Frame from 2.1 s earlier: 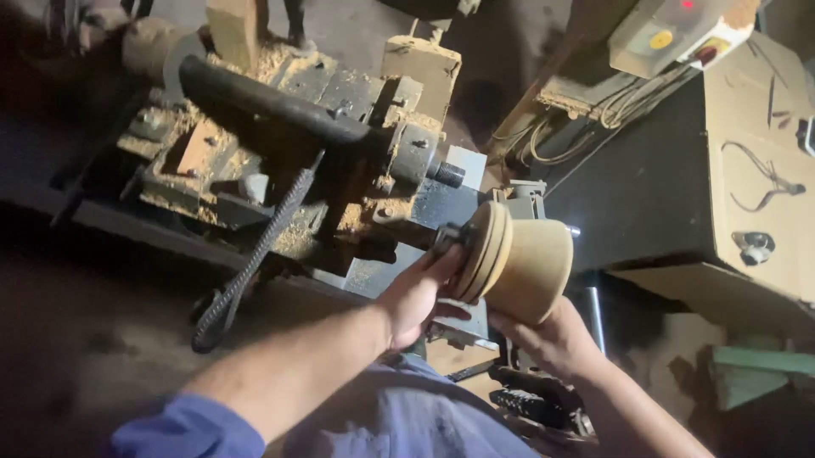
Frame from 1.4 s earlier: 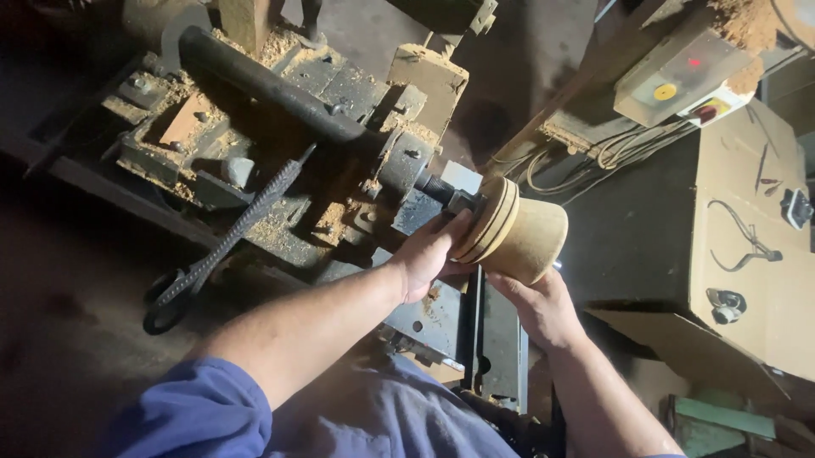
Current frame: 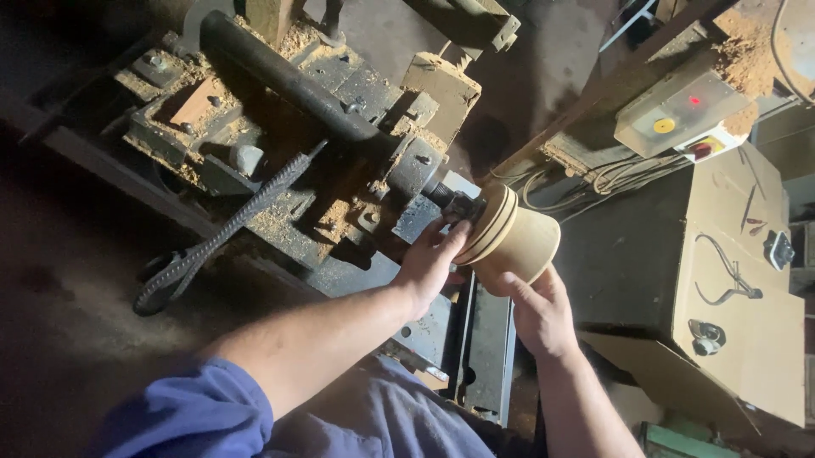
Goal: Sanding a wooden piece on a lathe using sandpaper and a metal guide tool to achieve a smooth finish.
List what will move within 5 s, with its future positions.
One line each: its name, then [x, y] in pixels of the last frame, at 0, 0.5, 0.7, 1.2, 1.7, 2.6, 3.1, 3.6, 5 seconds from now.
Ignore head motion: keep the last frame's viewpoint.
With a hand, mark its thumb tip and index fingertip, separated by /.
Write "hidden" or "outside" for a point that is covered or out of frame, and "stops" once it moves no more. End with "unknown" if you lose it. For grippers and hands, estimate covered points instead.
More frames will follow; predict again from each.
left hand: [469, 221]/[454, 217] [491, 236]/[455, 219] [487, 241]/[453, 219] [491, 230]/[449, 217] [491, 250]/[474, 223] [499, 262]/[474, 219] [511, 253]/[498, 225] [512, 252]/[476, 232] [440, 307]/[443, 294]
right hand: [498, 267]/[507, 237] [475, 283]/[485, 251] [490, 264]/[494, 237] [477, 285]/[486, 251] [525, 278]/[510, 240] unknown

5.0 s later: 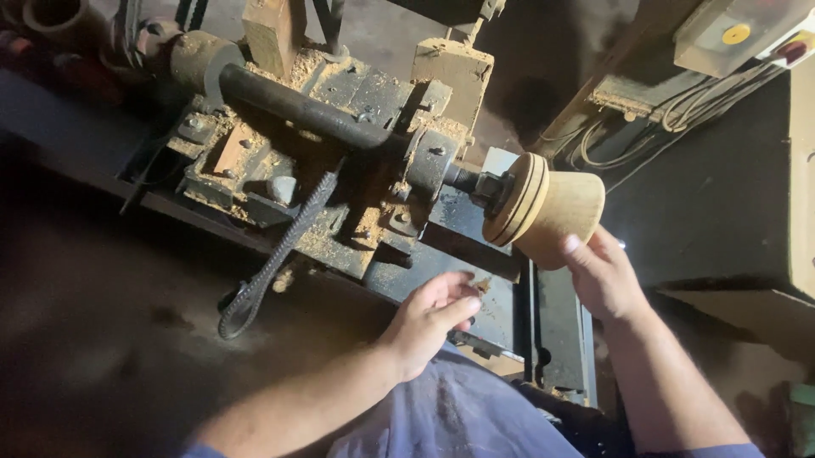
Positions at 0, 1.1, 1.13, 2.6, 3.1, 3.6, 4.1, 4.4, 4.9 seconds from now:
rebar wrench with looped handle: [280, 252] [280, 252] [280, 252] [280, 252] [280, 252] [280, 252] [299, 270] stops
left hand: [476, 302]/[481, 287] [379, 352]/[386, 329] [380, 352]/[386, 329] [376, 371]/[377, 345] [369, 375]/[368, 346] [289, 324]/[252, 289] [298, 304]/[286, 297] stops
right hand: [568, 241]/[547, 206] [583, 273]/[586, 193] [595, 258]/[585, 185] [587, 211]/[616, 186] [576, 218]/[587, 183] [565, 239]/[555, 235] [579, 205]/[576, 183] [591, 195]/[602, 165] [569, 231]/[584, 171]

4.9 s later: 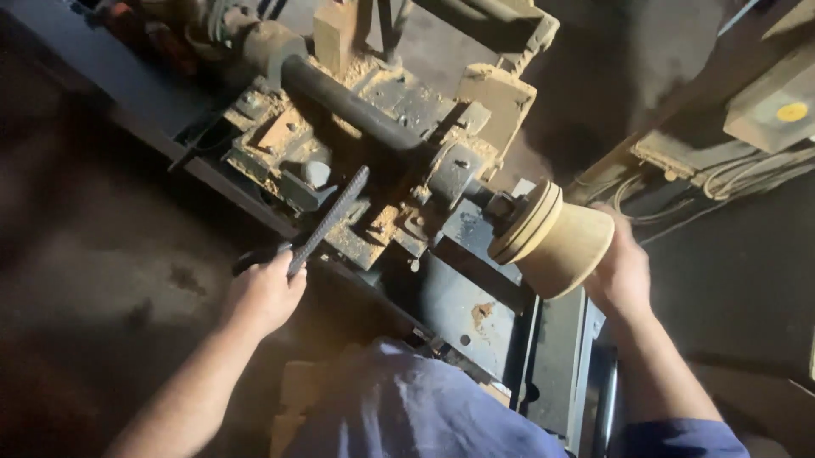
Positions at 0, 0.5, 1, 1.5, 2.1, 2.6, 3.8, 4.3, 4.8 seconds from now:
wooden bowl on metal faceplate: [554, 239] [552, 244] [552, 238] [551, 235] [550, 239] [534, 237] [544, 235] stops
right hand: [572, 260]/[597, 204] [572, 272]/[577, 288] [549, 272]/[532, 302] [600, 223]/[586, 209] [589, 254]/[585, 209] [585, 249]/[553, 218] [581, 239]/[602, 194] [574, 261]/[586, 264] [574, 255]/[568, 239]

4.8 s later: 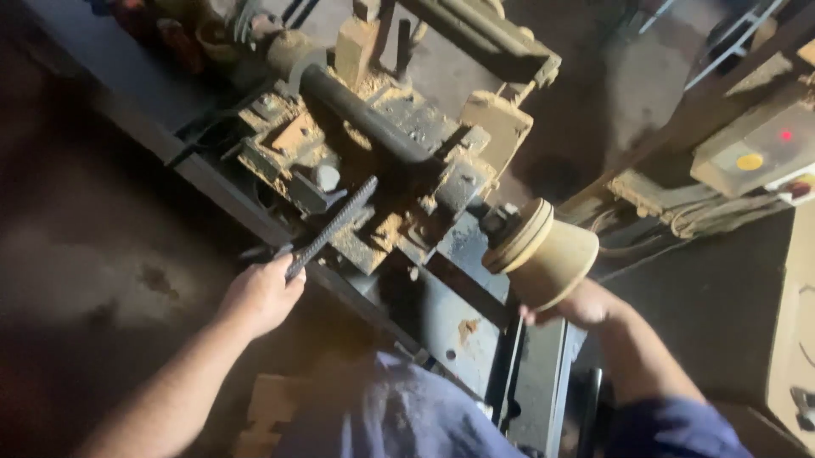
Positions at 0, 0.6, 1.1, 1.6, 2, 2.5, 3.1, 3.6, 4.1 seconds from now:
right hand: [568, 275]/[562, 260] [581, 252]/[580, 238] [601, 248]/[590, 235] [586, 254]/[609, 229] [562, 264]/[553, 247] [565, 257]/[553, 253] [579, 247]/[580, 225] [582, 252]/[584, 235] [568, 255]/[570, 239]

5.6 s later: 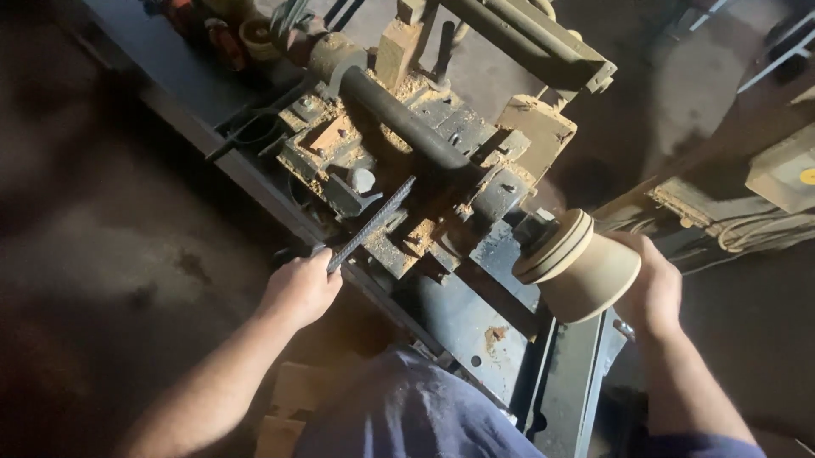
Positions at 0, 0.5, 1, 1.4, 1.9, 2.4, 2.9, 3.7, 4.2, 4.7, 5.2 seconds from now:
rebar wrench with looped handle: [348, 251] [345, 259] [354, 263] [355, 263] [353, 265] [354, 260] [354, 257] [353, 278] [362, 264] [375, 226] [382, 230]
left hand: [334, 272]/[326, 278] [334, 280]/[325, 282] [342, 287]/[338, 283] [350, 284]/[344, 293] [347, 281]/[342, 298] [348, 277]/[341, 269] [345, 277]/[342, 268] [338, 319]/[328, 327] [338, 337]/[314, 331] [355, 292]/[332, 286] [360, 285]/[345, 276]
right hand: [614, 262]/[605, 239] [619, 266]/[608, 250] [592, 276]/[605, 251] [592, 262]/[601, 247] [607, 266]/[614, 240] [615, 279]/[609, 248] [597, 265]/[614, 227] [582, 276]/[592, 238] [611, 267]/[618, 237] [612, 275]/[612, 225] [612, 278]/[605, 233]

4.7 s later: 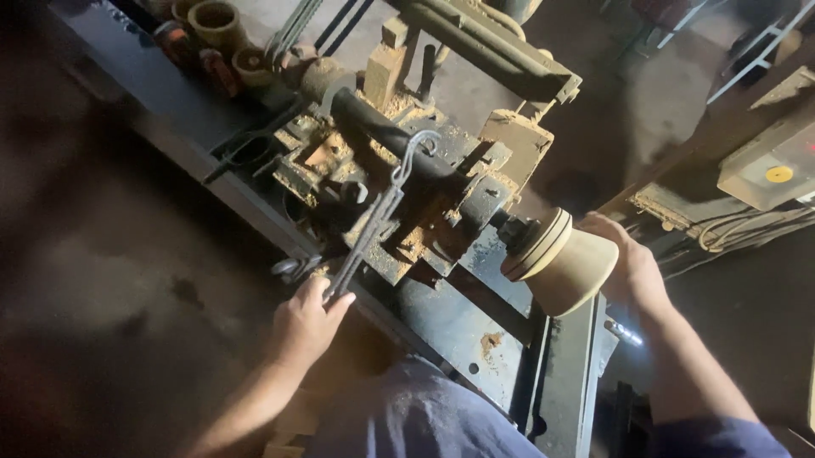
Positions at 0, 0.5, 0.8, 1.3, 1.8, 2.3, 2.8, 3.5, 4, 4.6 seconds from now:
rebar wrench with looped handle: [367, 234] [373, 238] [372, 240] [375, 239] [369, 238] [351, 243] [353, 137] [483, 65] [458, 108] hidden
left hand: [350, 298]/[327, 293] [354, 292]/[340, 283] [354, 301]/[338, 286] [356, 297]/[339, 285] [342, 299]/[327, 284] [297, 299]/[292, 283] [392, 142]/[401, 134] [467, 117]/[457, 111] [460, 134]/[450, 109] [308, 241]/[304, 244]
right hand: [591, 268]/[587, 222] [592, 272]/[582, 230] [594, 246]/[590, 224] [601, 250]/[596, 239] [586, 257]/[599, 221] [587, 265]/[581, 233] [580, 265]/[568, 246] [636, 256]/[626, 244] [531, 231]/[547, 230] [541, 219]/[562, 202]

